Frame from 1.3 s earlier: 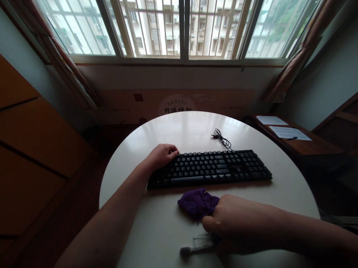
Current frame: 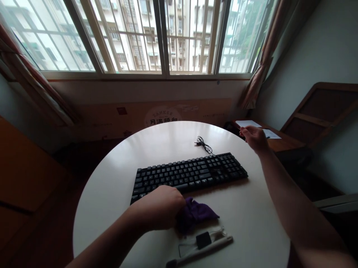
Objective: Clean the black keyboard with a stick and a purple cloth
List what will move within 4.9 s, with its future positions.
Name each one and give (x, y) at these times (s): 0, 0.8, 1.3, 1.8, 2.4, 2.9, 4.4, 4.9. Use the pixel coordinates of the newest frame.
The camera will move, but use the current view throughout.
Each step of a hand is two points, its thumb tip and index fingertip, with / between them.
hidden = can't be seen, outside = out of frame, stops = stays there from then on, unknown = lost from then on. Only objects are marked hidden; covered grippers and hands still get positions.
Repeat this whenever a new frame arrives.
purple cloth: (195, 214) (114, 160) (113, 171) (114, 198) (115, 199) (117, 199) (118, 178) (120, 174)
left hand: (174, 217)/(175, 219) (108, 139)/(104, 138) (126, 151)/(126, 149) (135, 167)/(136, 166) (145, 169)/(144, 169) (145, 165)/(139, 173) (130, 156)/(130, 156) (131, 156)/(129, 154)
right hand: (239, 129)/(239, 134) (238, 136)/(237, 138) unknown

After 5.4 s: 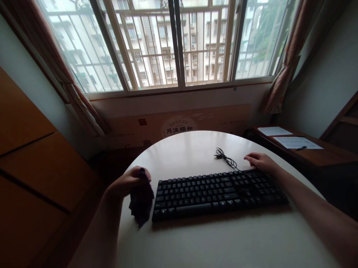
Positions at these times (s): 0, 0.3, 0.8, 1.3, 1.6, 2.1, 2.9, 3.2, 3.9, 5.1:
left hand: (148, 180)/(148, 183) (164, 180)/(163, 177) (165, 180)/(165, 181) (167, 181)/(165, 184) (167, 180)/(164, 184) (167, 182)/(164, 185) (167, 183)/(164, 185) (168, 179)/(165, 184) (168, 181)/(166, 185) (166, 181)/(165, 184)

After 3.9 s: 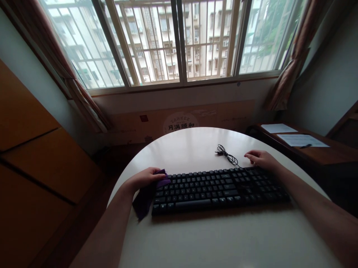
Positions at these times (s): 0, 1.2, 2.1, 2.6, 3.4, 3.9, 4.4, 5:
purple cloth: (148, 194) (147, 194) (148, 192) (155, 190) stops
left hand: (168, 176)/(166, 180) (166, 177)/(166, 179) (167, 173)/(166, 175) (172, 175)/(171, 176) stops

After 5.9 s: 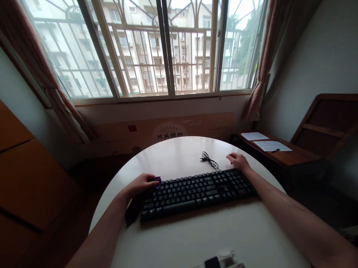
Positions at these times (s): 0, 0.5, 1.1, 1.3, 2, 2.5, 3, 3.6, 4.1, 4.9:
left hand: (161, 183)/(159, 186) (162, 182)/(158, 186) (161, 181)/(158, 185) (162, 180)/(158, 185) (162, 182)/(160, 185) (162, 184)/(161, 184) (163, 181)/(160, 185) (158, 179)/(158, 178) (163, 179)/(160, 179) (165, 180)/(164, 183)

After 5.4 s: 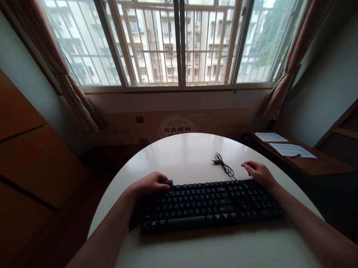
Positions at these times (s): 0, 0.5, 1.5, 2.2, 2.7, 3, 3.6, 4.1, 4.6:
purple cloth: (145, 202) (145, 203) (158, 199) (155, 196) (163, 196) (165, 196) (147, 191) (136, 206) (139, 206)
left hand: (171, 189)/(169, 189) (172, 184)/(170, 188) (171, 180)/(174, 178) (170, 174)/(168, 178) (176, 186)/(176, 183) (177, 187)/(174, 189) (152, 167)/(153, 169) (157, 187)/(157, 183) (157, 187)/(154, 188)

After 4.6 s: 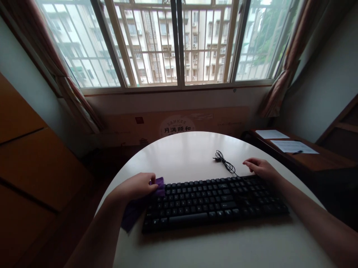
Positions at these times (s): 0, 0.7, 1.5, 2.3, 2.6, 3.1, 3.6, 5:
purple cloth: (140, 204) (142, 201) (139, 201) (154, 193) (151, 197) (153, 190) (154, 188) (137, 202)
left hand: (158, 185)/(154, 186) (158, 182)/(151, 192) (154, 188)/(155, 190) (162, 174)/(162, 175) (166, 184)/(166, 184) (162, 169)/(164, 171) (163, 178)/(161, 177) (158, 177)/(157, 177)

